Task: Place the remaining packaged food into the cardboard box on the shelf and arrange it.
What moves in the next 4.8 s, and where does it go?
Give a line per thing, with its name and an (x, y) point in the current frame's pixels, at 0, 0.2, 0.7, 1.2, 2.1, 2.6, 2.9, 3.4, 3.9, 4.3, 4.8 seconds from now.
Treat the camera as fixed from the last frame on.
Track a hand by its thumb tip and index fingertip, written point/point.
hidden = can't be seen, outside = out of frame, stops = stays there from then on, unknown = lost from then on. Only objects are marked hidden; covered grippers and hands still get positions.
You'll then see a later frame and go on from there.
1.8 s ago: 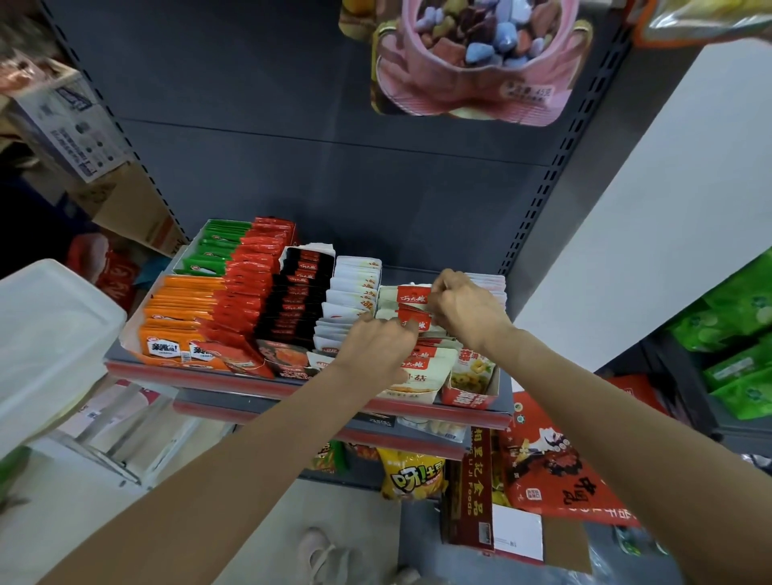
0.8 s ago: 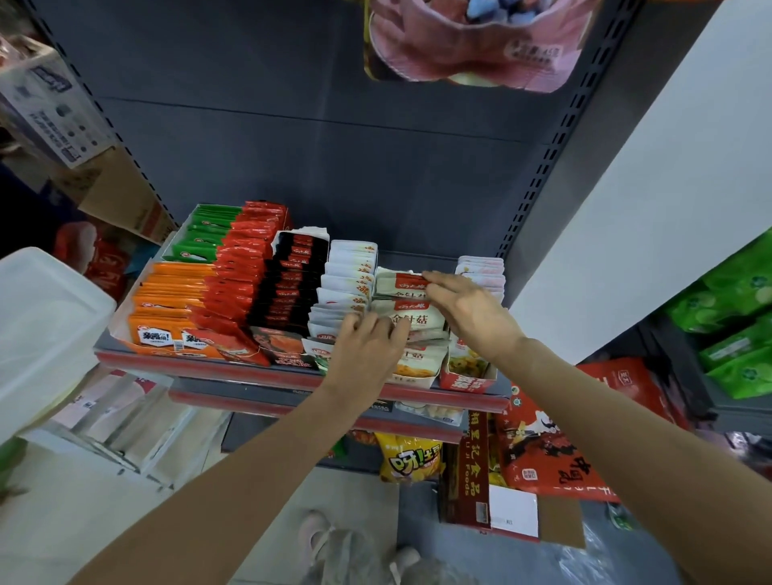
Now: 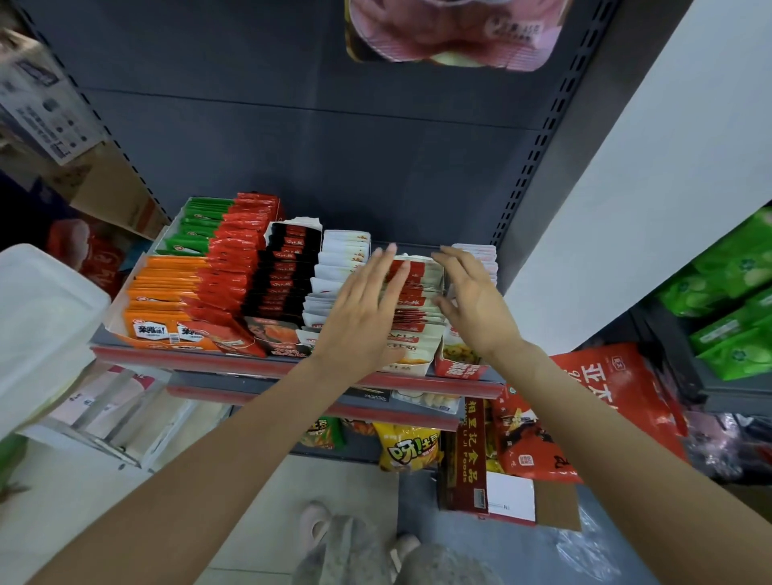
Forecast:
left hand: (412, 353)/(401, 264) (427, 333)/(404, 248) (381, 334)/(369, 256) (389, 325)/(424, 270) (392, 369)/(426, 285) (385, 337)/(416, 268) (382, 306)/(380, 241) (402, 263)/(410, 229) (405, 257)/(404, 270) (403, 255)/(406, 261) (411, 251)/(416, 238)
right hand: (440, 292)/(435, 249) (454, 299)/(429, 251) (440, 339)/(444, 320) (422, 381)/(414, 360) (431, 384)/(396, 354) (436, 352)/(442, 316) (419, 346)/(436, 294) (445, 280)/(445, 241) (431, 273)/(433, 255) (457, 254)/(458, 253) (460, 256)/(462, 235)

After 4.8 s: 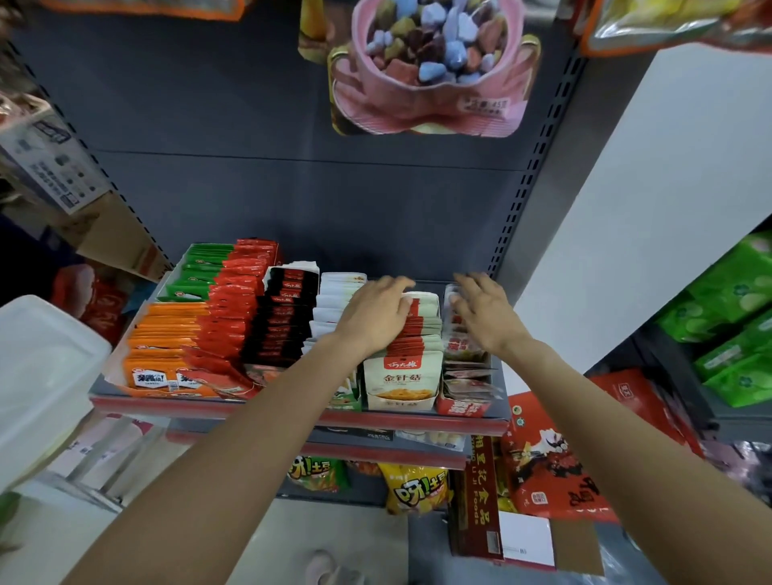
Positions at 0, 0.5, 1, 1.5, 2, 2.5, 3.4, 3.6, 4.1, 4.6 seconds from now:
left hand: (407, 292)/(411, 278) (489, 389)/(481, 322) (465, 342)/(471, 277) (328, 303)/(343, 297) (329, 334)/(328, 280) (330, 375)/(341, 304) (330, 390)/(335, 326) (326, 386)/(330, 338) (336, 397)/(339, 322) (347, 404)/(341, 313)
right hand: (456, 294)/(457, 273) (502, 345)/(499, 315) (495, 348)/(477, 304) (408, 316)/(396, 276) (339, 298)/(344, 269) (363, 299)/(355, 267) (359, 299)/(348, 281) (358, 295)/(347, 280) (357, 298)/(344, 269) (357, 300)/(349, 263)

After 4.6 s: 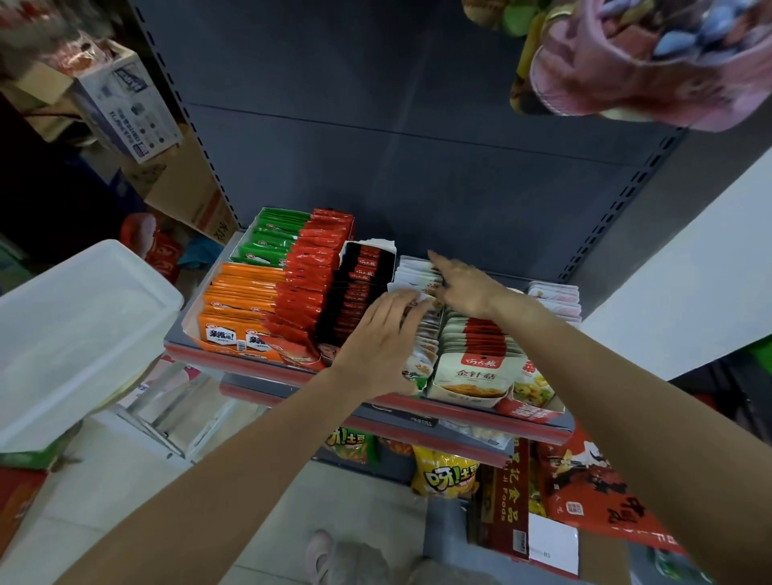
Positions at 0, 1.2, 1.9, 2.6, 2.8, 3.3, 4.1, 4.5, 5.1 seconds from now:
left hand: (415, 391)/(419, 299) (417, 292)/(416, 258) (313, 269)/(320, 242) (331, 317)/(345, 266) (330, 359)/(353, 287) (341, 339)/(349, 268) (342, 274)/(338, 265) (353, 276)/(364, 243) (355, 275)/(348, 284)
right hand: (435, 286)/(428, 247) (435, 297)/(434, 257) (386, 274)/(381, 242) (357, 267)/(373, 246) (363, 277)/(370, 253) (365, 274)/(375, 236) (368, 265)/(372, 251) (377, 266)/(385, 237) (380, 256)/(383, 245)

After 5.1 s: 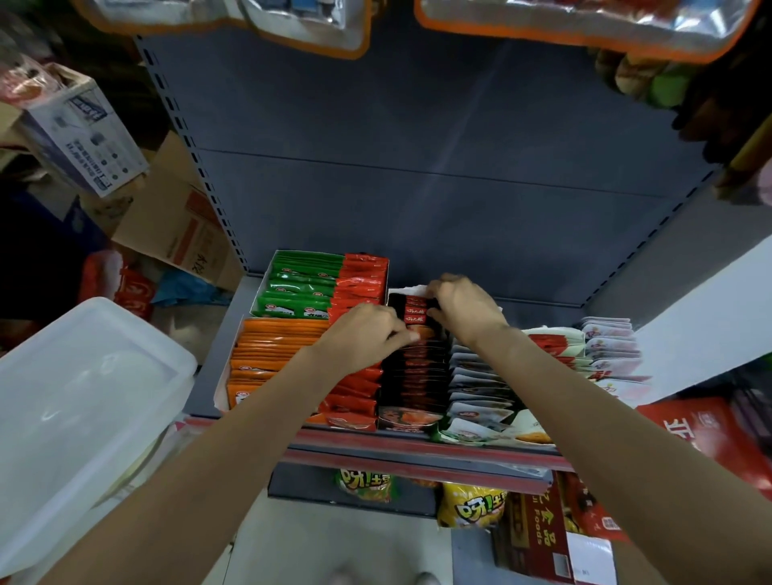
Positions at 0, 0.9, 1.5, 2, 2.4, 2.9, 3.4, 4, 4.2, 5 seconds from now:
left hand: (415, 330)/(402, 338) (404, 320)/(407, 281) (403, 322)/(407, 292) (405, 321)/(404, 293) (405, 324)/(412, 283) (410, 329)/(411, 315) (398, 341)/(398, 331) (423, 365)/(406, 305) (421, 357)/(405, 300) (410, 384)/(410, 327)
right hand: (432, 304)/(430, 290) (438, 310)/(420, 291) (436, 318)/(440, 286) (443, 323)/(443, 288) (442, 317)/(434, 287) (434, 322)/(424, 306) (441, 325)/(429, 320) (434, 347)/(435, 307) (428, 349)/(430, 306) (421, 402)/(427, 328)

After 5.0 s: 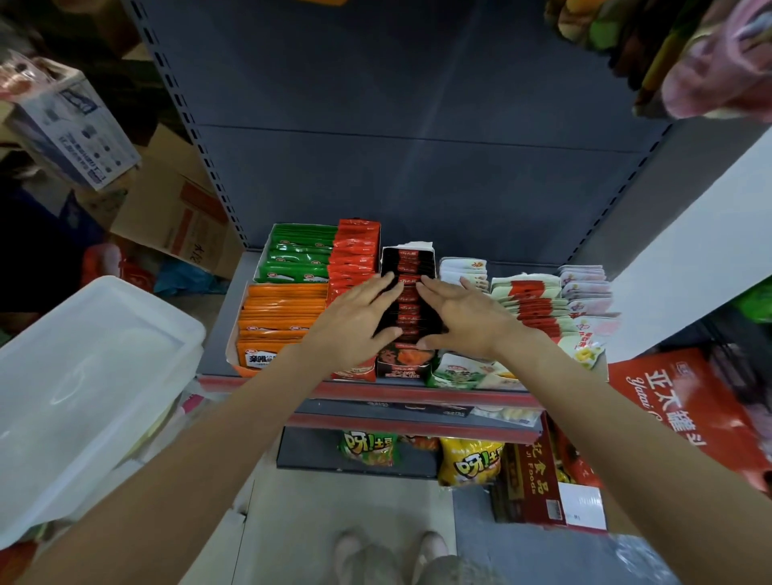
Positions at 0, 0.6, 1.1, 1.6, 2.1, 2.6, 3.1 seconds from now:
left hand: (403, 325)/(401, 276) (325, 269)/(336, 261) (343, 273)/(336, 241) (346, 265)/(341, 232) (334, 260)/(338, 243) (341, 280)/(341, 253) (364, 365)/(325, 276)
right hand: (413, 341)/(417, 278) (393, 280)/(390, 254) (346, 272)/(362, 208) (361, 269)/(355, 222) (360, 254)/(365, 221) (352, 286)/(358, 259) (356, 310)/(352, 269)

